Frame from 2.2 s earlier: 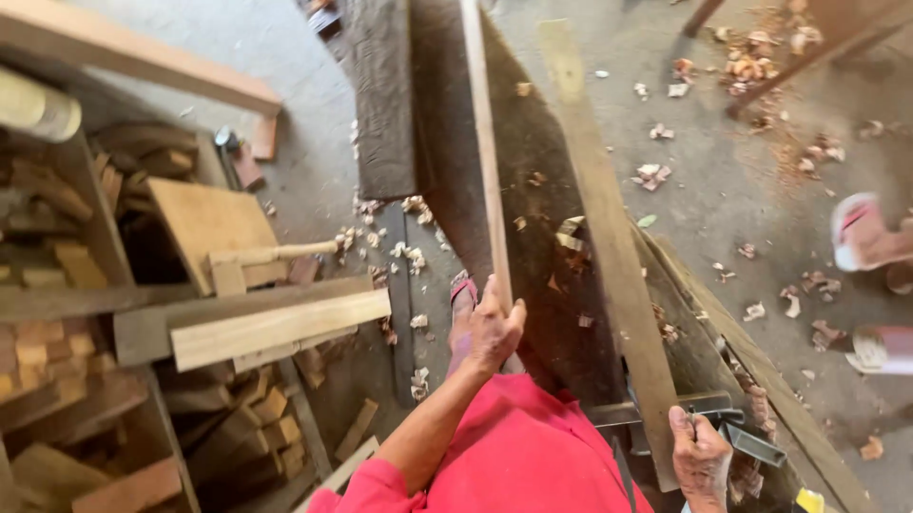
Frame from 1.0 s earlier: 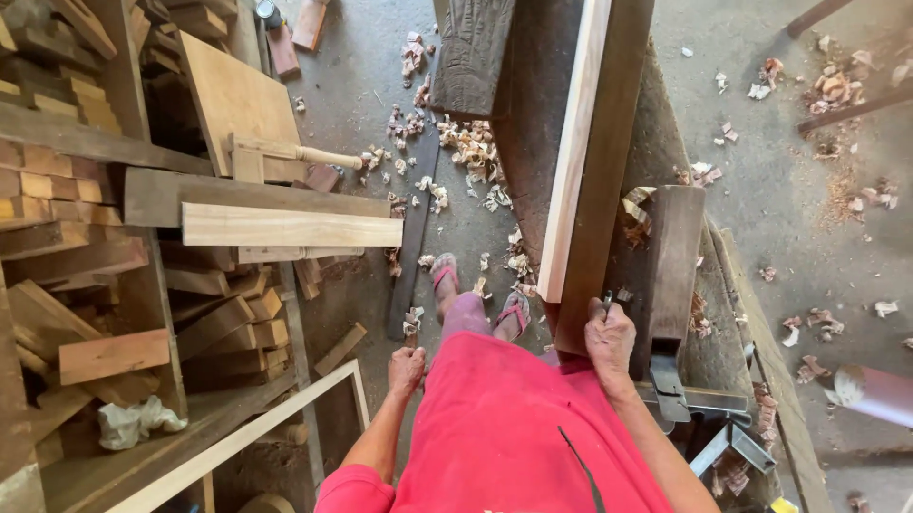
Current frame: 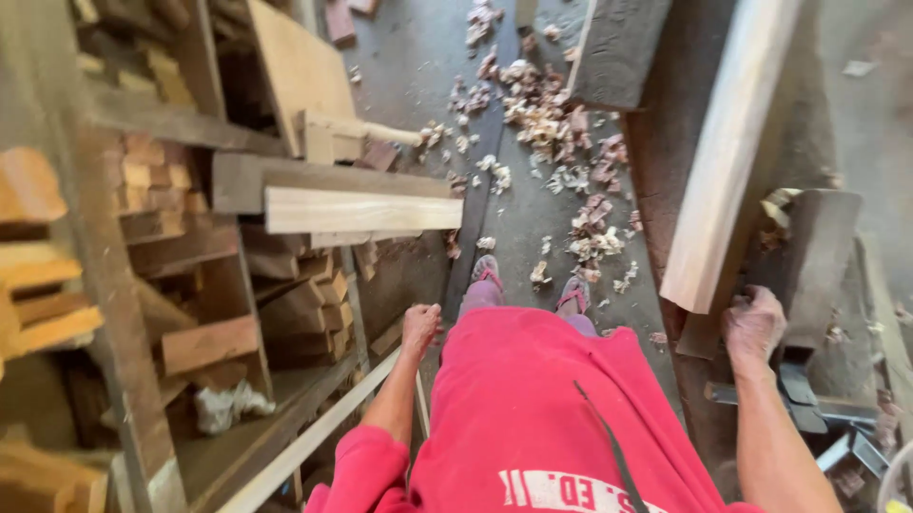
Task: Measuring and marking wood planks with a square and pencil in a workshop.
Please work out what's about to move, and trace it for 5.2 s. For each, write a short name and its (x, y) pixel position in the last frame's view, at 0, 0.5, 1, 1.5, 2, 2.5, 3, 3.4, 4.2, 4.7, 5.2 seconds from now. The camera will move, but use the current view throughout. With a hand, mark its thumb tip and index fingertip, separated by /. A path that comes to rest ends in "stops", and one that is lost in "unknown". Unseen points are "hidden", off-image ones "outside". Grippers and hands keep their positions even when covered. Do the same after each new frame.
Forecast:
pale planed plank with yellowish edge: (729, 150) (729, 150) (729, 150) (729, 150) (729, 150) (729, 150) (729, 150) (729, 150) (729, 150) (729, 150) (837, 120)
pale planed plank: (364, 211) (364, 211) (364, 211) (364, 211) (364, 211) (386, 232) (495, 312) (523, 340) (550, 314) (503, 170) outside
left hand: (439, 306)/(441, 312) (439, 317)/(442, 320) (447, 314)/(449, 318) (455, 319)/(458, 326) (412, 278)/(395, 277) (337, 242)/(294, 243) (502, 359)/(494, 337) (494, 364)/(489, 353) (476, 351)/(476, 364) (460, 175)/(478, 189) outside/(584, 50)
right hand: (746, 296)/(748, 288) (740, 283)/(747, 274) (765, 271)/(772, 268) (744, 265)/(766, 265) (669, 303)/(675, 292) (743, 469)/(757, 464) (606, 401)/(609, 395) (588, 379)/(594, 399) (510, 319)/(515, 306) (683, 274)/(682, 259) (782, 194)/(830, 184)

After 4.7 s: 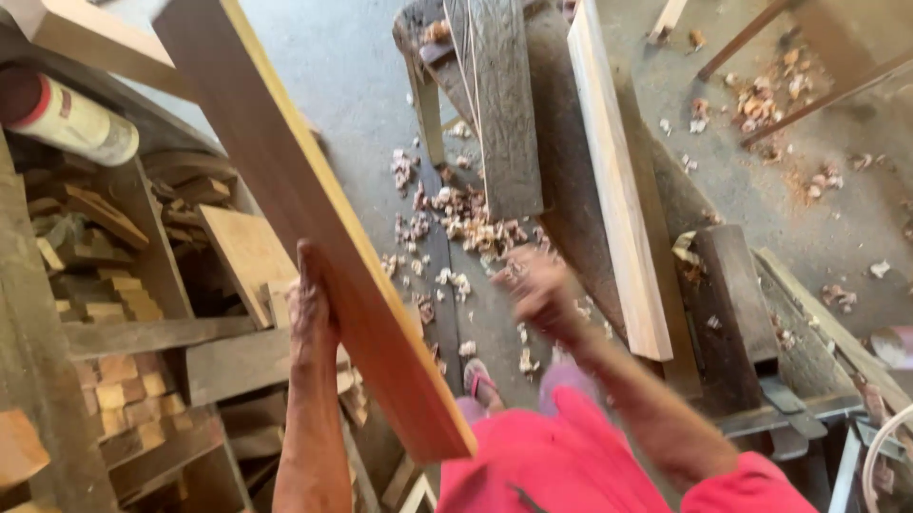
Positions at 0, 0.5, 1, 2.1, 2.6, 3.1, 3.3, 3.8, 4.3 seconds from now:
pale planed plank with yellowish edge: (618, 185) (622, 141) (626, 47) outside (604, 61) (656, 127) (642, 138) (644, 154) (633, 127)
pale planed plank: (314, 228) (459, 82) (493, 48) hidden (589, 32) (631, 99) (622, 113) (633, 117) (614, 97)
dark weathered board: (504, 103) (504, 103) (504, 103) hidden (465, 16) (514, 47) (508, 63) (505, 88) (489, 71)
metal try square: (849, 463) (849, 463) (849, 463) (849, 463) (849, 463) (849, 463) (849, 463) (809, 457) (770, 293)
left hand: (311, 240)/(340, 251) (429, 91)/(410, 136) (463, 61)/(458, 101) (479, 128)/(477, 127) (523, 157)/(469, 99) (554, 193)/(515, 121) (545, 201)/(511, 130) (543, 204)/(521, 128) (536, 185)/(510, 111)
right hand: (503, 293)/(498, 280) (597, 223)/(628, 211) (605, 180)/(622, 183) (509, 106)/(506, 116) (499, 181)/(495, 185) (583, 244)/(575, 237) (804, 375)/(807, 369) (770, 472)/(782, 471) (696, 320)/(716, 307)

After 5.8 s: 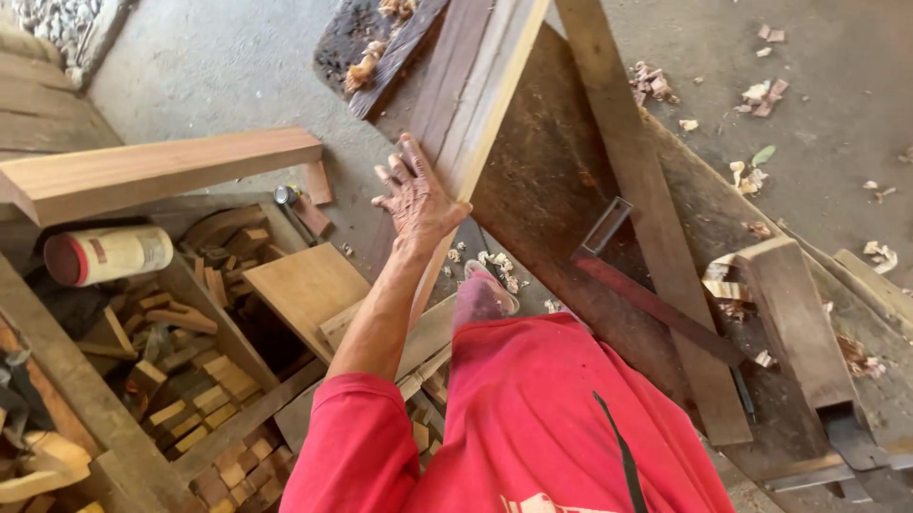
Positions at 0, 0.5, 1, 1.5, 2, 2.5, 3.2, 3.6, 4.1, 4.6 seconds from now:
pale planed plank with yellowish edge: (482, 135) (471, 115) (468, 139) (456, 131) (471, 101) (489, 64) (473, 86) (481, 64) stops
pale planed plank: (464, 121) (452, 108) (433, 106) (426, 103) (459, 86) (481, 44) (475, 35) hidden hidden hidden
dark weathered board: (442, 93) (429, 71) (433, 58) (427, 55) (441, 59) (459, 30) (447, 7) outside (449, 26) (453, 35)
claw hammer: hidden (579, 215) (573, 183) (568, 180) (562, 178) (554, 169) (578, 205) stops
left hand: (473, 207)/(396, 137) (442, 212)/(383, 131) (404, 200)/(396, 142) (399, 204)/(373, 117) (405, 166)/(388, 76) (434, 152)/(409, 45) (409, 142)/(397, 27) (422, 123)/(411, 53) (388, 145)/(408, 152) (384, 140)/(385, 138)

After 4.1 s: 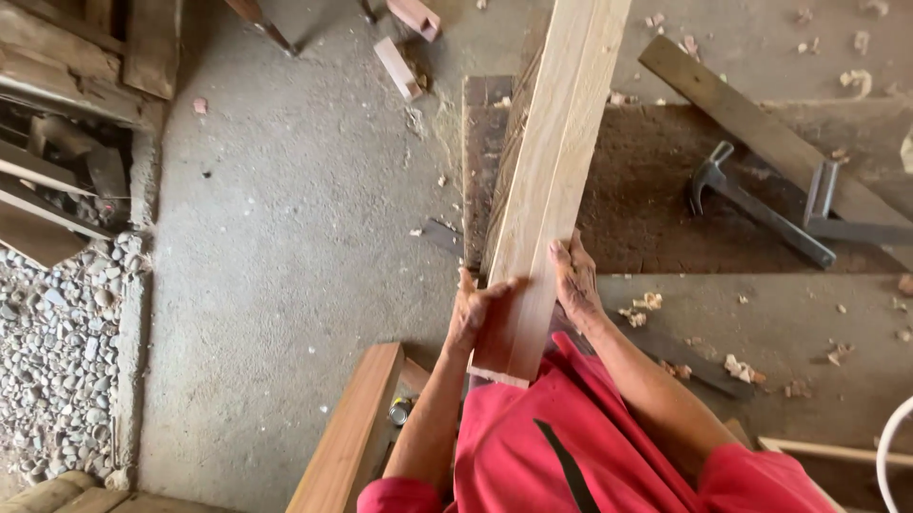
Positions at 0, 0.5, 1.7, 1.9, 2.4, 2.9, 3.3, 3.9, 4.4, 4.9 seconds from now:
pale planed plank with yellowish edge: (553, 171) (547, 178) (521, 184) (496, 194) (455, 191) (444, 194) (431, 147) (498, 153) (665, 346) (681, 343)
pale planed plank: hidden hidden hidden hidden hidden (439, 141) (421, 102) (498, 103) hidden hidden
dark weathered board: (509, 164) (510, 169) hidden hidden (446, 126) (433, 118) (414, 83) (506, 73) (700, 301) hidden
left hand: (512, 283)/(521, 279) (508, 281)/(492, 282) (448, 274)/(448, 229) (422, 271)/(431, 222) (381, 269)/(375, 211) (365, 262)/(355, 190) (256, 162)/(331, 157) (362, 149)/(405, 144) (552, 306)/(600, 279) (578, 310)/(583, 279)
right hand: (554, 240)/(553, 231) (550, 236)/(550, 245) (508, 232)/(509, 227) (494, 232)/(495, 220) (487, 189)/(482, 182) (489, 196)/(481, 183) (482, 175)/(469, 166) (513, 166)/(505, 155) (667, 363)/(662, 343) (698, 351)/(668, 373)

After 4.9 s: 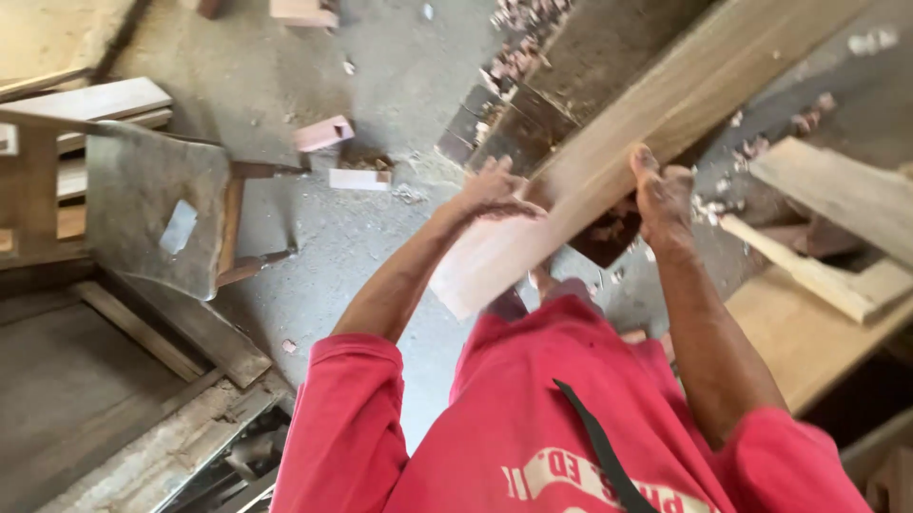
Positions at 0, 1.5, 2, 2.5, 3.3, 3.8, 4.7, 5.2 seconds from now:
pale planed plank with yellowish edge: (628, 150) (613, 93) (613, 96) (594, 105) outside outside outside outside
pale planed plank: hidden hidden hidden hidden (596, 103) (596, 107) (617, 141) (597, 142)
left hand: (539, 213)/(520, 186) (608, 158)/(599, 49) (620, 131)/(594, 55) (667, 66)/(632, 100) (680, 60)/(651, 98) (608, 120)/(600, 170) (588, 132)/(580, 202) (608, 146)/(595, 147)
right hand: (639, 145)/(642, 183) (733, 51)/outside (743, 46)/(669, 24) (705, 60)/(653, 30) outside outside outside unknown

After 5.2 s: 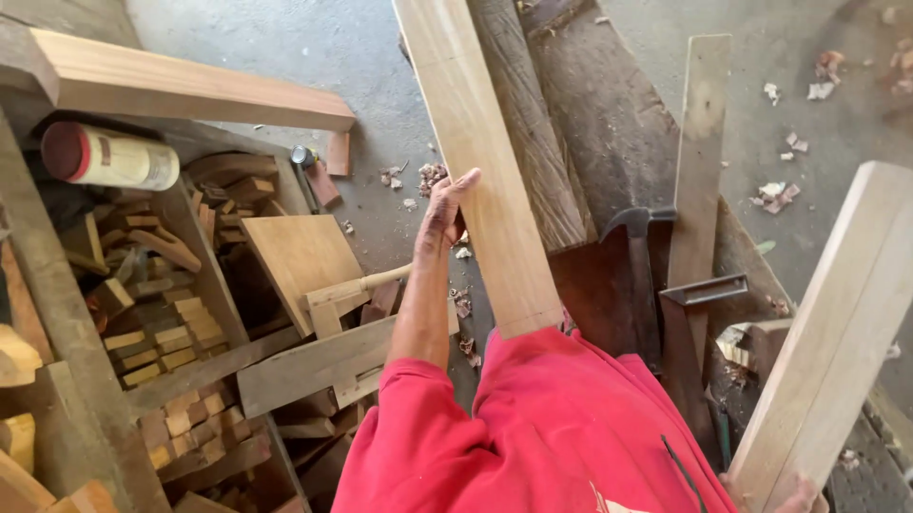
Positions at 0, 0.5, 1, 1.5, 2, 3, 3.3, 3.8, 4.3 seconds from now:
pale planed plank with yellowish edge: (811, 322) (816, 304) (826, 323) (816, 334) (790, 282) (529, 180) (537, 177) (537, 188) (541, 194)
pale planed plank: (478, 164) (480, 170) (501, 163) (509, 134) (476, 134) hidden hidden hidden hidden
left hand: (470, 171)/(476, 168) (477, 153)/(480, 150) (486, 112)/(448, 116) (503, 117)/(480, 121) (518, 176)/(482, 159) (482, 168)/(547, 131) (470, 128)/(546, 101) (520, 161)/(514, 176) (513, 208)/(520, 225)

